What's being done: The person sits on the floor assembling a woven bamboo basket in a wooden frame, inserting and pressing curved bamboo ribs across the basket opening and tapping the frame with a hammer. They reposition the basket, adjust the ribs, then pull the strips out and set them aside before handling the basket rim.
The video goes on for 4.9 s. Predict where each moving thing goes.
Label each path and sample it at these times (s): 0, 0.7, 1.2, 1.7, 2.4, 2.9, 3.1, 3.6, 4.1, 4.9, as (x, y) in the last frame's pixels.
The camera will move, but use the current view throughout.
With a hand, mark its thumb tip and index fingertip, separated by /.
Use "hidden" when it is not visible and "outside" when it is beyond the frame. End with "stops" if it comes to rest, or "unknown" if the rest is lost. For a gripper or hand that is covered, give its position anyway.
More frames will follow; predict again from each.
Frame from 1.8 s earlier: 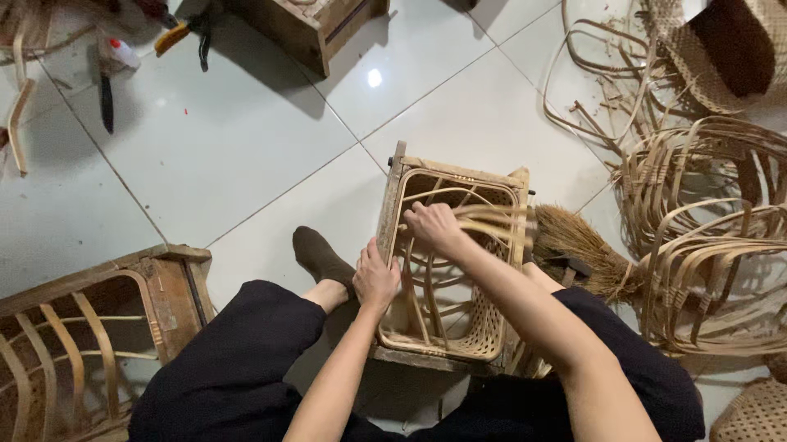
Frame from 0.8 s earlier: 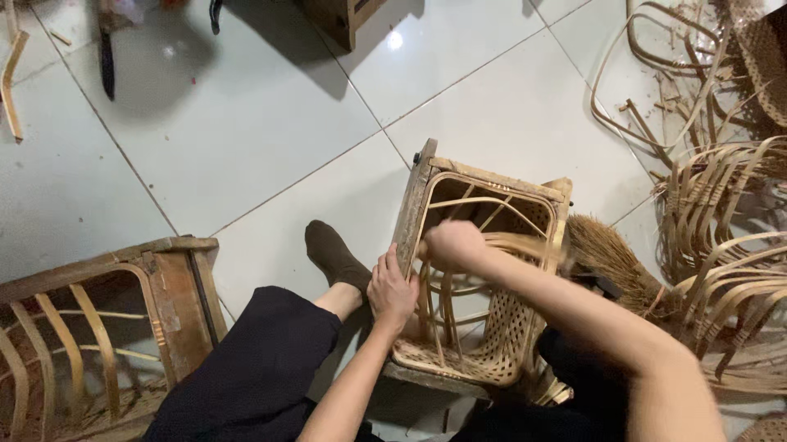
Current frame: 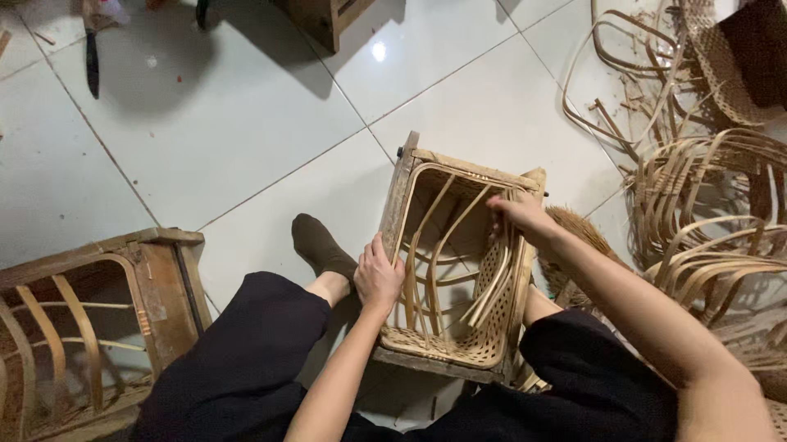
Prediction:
woven basket in wooden frame: (457, 264) (458, 258) (458, 258) (468, 253) (468, 253) (439, 194) (438, 187) (444, 250) (464, 259) (465, 244)
large bunch of curved bamboo ribs: (498, 264) (456, 246) (456, 247) (407, 222) (322, 197) (338, 141) (234, 85) (120, 95) stops
left hand: (398, 258)/(377, 232) (402, 250)/(378, 231) (402, 239)/(377, 225) (432, 229)/(427, 217) (339, 178)/(337, 174) (417, 227)/(389, 205) (412, 228)/(385, 204) (409, 243)/(387, 222) (403, 246)/(383, 224) (401, 250)/(381, 228)
right hand: (482, 196)/(483, 210) (448, 181)/(444, 175) (437, 185)/(432, 192) (392, 210)/(393, 161) (375, 215)/(364, 181) (322, 150)/(326, 141) (212, 95)/(223, 56) (446, 178)/(453, 172) (444, 232)/(449, 233) (459, 237)/(458, 245)

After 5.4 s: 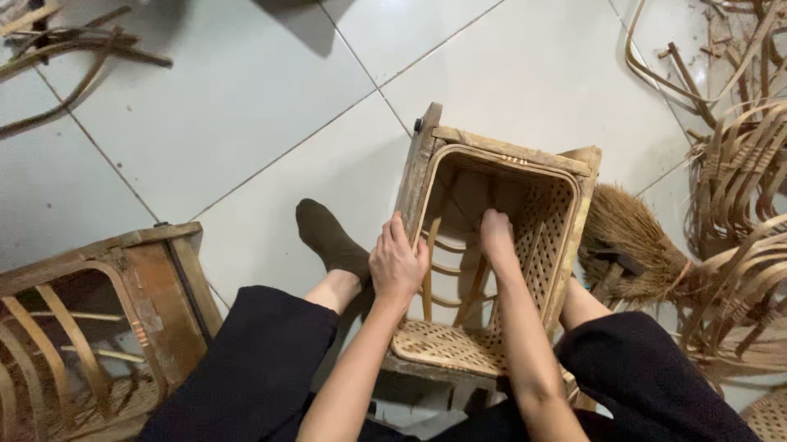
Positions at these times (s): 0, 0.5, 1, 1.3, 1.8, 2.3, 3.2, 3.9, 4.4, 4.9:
woven basket in wooden frame: (492, 255) (494, 271) (506, 294) (504, 292) (506, 292) (510, 277) (502, 277) (497, 282) (492, 280) (489, 281)
bunch of long bamboo ribs: (467, 280) (453, 267) (707, 143) (626, 271) stops
bunch of short bamboo ribs: (448, 270) (448, 270) (448, 270) (448, 270) (442, 280) (437, 282) (441, 278) (449, 260) (449, 258) (443, 260)
left hand: (419, 238)/(395, 211) (418, 238)/(395, 211) (417, 242)/(395, 217) (413, 243)/(390, 217) (411, 246)/(388, 221) (407, 249)/(384, 223) (406, 251)/(382, 226) (403, 249)/(381, 223) (401, 254)/(380, 226) (396, 261)/(379, 235)
right hand: (478, 220)/(483, 211) (444, 220)/(455, 201) (667, 190)/(708, 152) (546, 215)/(548, 211) (423, 303)/(424, 298) (426, 306)/(427, 303) (422, 277)/(429, 278) (438, 260)/(433, 248) (431, 256)/(436, 248) (429, 255)/(432, 251)

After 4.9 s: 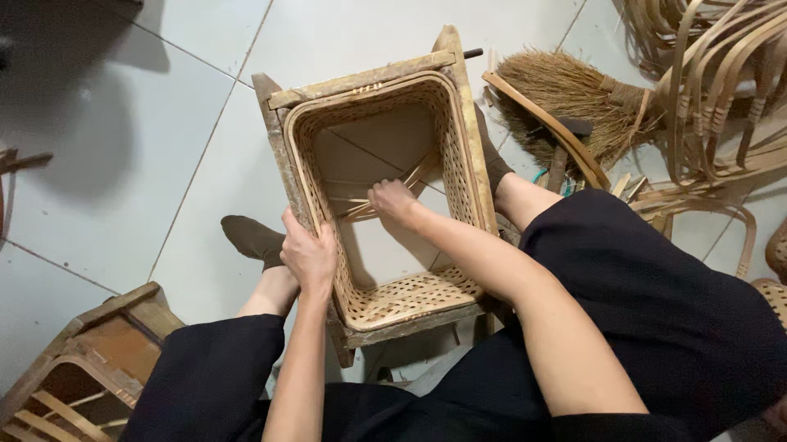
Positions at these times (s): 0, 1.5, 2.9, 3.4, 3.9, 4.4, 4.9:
bunch of short bamboo ribs: (384, 199) (491, 104) (547, 134) stops
thin bent bamboo strip: hidden hidden hidden (458, 189) (460, 166) (426, 143) (634, 52)
left hand: (322, 222)/(292, 205) (490, 272)/(445, 266) (509, 286)/(464, 276) (381, 216)/(352, 205) (349, 232)/(345, 204) (358, 277)/(344, 247) (416, 312)/(415, 277)
right hand: (374, 200)/(376, 195) (489, 115)/(497, 117) (429, 208)/(436, 183) (469, 266)/(475, 253) (457, 262)/(460, 253) (496, 286)/(490, 269) (682, 217)/(680, 198)

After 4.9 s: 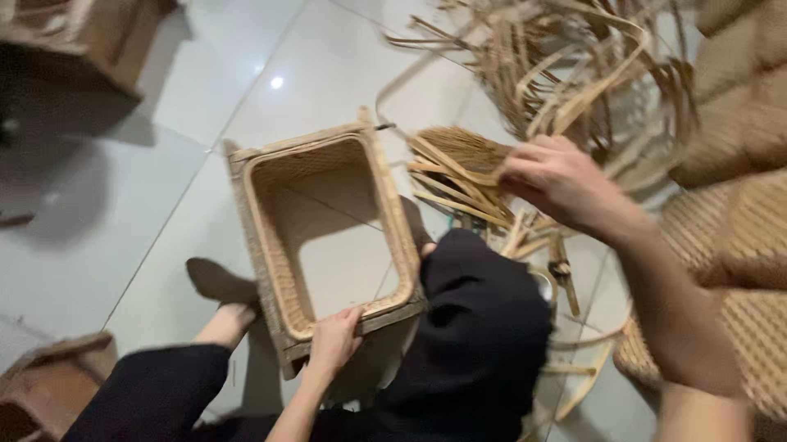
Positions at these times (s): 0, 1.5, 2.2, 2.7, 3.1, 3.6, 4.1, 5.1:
woven basket in wooden frame: (330, 239) (294, 291) (298, 293) (300, 267) (302, 264) (302, 279) (304, 281) (314, 280)
thin bent bamboo strip: (461, 110) (474, 147) stops
left hand: (361, 335)/(358, 303) (206, 218)/(215, 230) (211, 230)/(220, 243) (216, 247)/(222, 229) (219, 243)/(223, 223) (215, 225)/(222, 237) (222, 219)/(227, 234) (224, 213)/(232, 228)
right hand: (500, 197)/(498, 187) (364, 176)/(361, 166) (348, 172)/(348, 171) (348, 183)/(351, 180) (348, 188)/(347, 182) (348, 185)/(353, 181) (357, 191)/(352, 185) (345, 169)/(353, 167)

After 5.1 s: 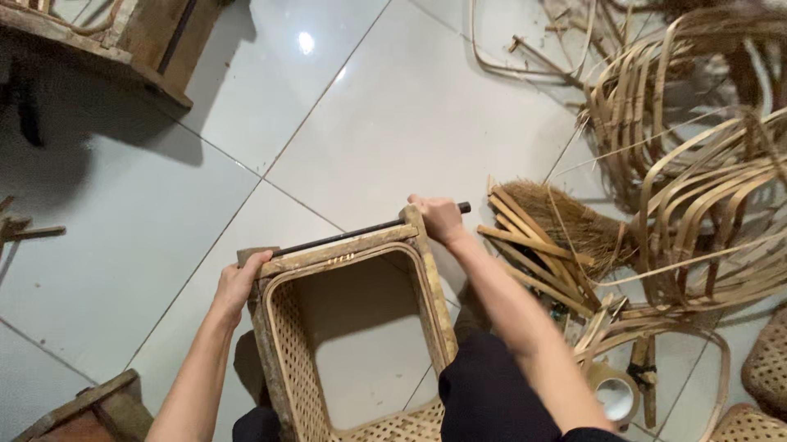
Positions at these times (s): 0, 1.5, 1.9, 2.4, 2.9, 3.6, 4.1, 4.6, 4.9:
woven basket in wooden frame: (357, 344) (368, 345) (372, 345) (361, 352) (347, 349) (329, 345) (333, 344) (331, 347) (322, 332)
black metal socket wrench: (448, 211) (445, 204) (455, 201) (450, 207) (428, 213) (417, 225) (435, 214) stops
left hand: (266, 255)/(271, 266) (272, 244)/(273, 258) (276, 239)/(271, 251) (267, 246)/(259, 259) (256, 250)/(248, 262) (243, 256)/(242, 267) (242, 256)/(245, 265) (241, 251)/(215, 245) (235, 248)/(215, 243)
right hand: (407, 210)/(415, 208) (410, 225)/(412, 220) (433, 232)/(423, 204) (407, 214)/(404, 199) (416, 230)/(415, 219) (412, 236)/(409, 220) (430, 281)/(425, 264) (427, 202)/(411, 189) (407, 214)/(403, 202)

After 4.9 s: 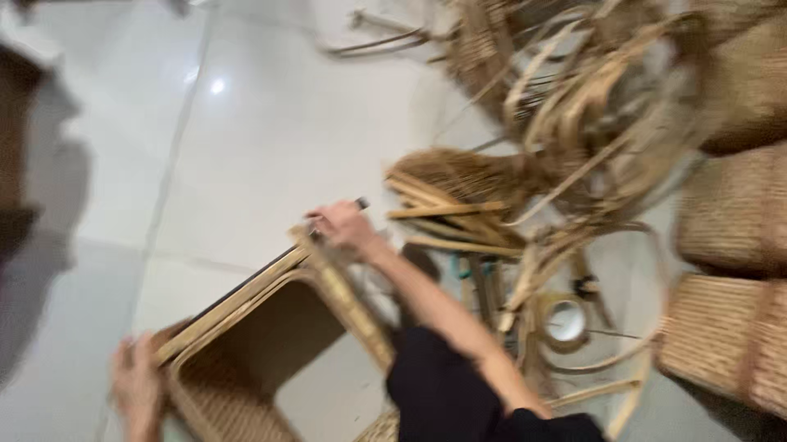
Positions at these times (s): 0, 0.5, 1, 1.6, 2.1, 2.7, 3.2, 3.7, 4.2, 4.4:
woven basket in wooden frame: (280, 368) (275, 335) (284, 368) (289, 373) (292, 372) (304, 370) (308, 364) (264, 314) (217, 249) (221, 247)
black metal socket wrench: (347, 212) (337, 208) (344, 211) (345, 209) (348, 208) (262, 255) (386, 262) (320, 215) (426, 255) (401, 276)
left hand: (144, 331)/(125, 332) (150, 307)/(133, 311) (143, 333)/(125, 336) (146, 332)/(130, 333) (149, 330)/(135, 332) (153, 320)/(155, 311) (223, 396)/(189, 374) (190, 343)/(160, 327) (245, 415)/(244, 404) (247, 415)/(250, 417)
right hand: (306, 224)/(300, 214) (303, 228)/(299, 222) (312, 215)/(305, 211) (311, 213)/(306, 205) (334, 222)/(314, 211) (247, 261)/(213, 270) (356, 288)/(343, 241) (303, 244)/(283, 191) (419, 267)/(401, 258) (400, 295)/(388, 281)

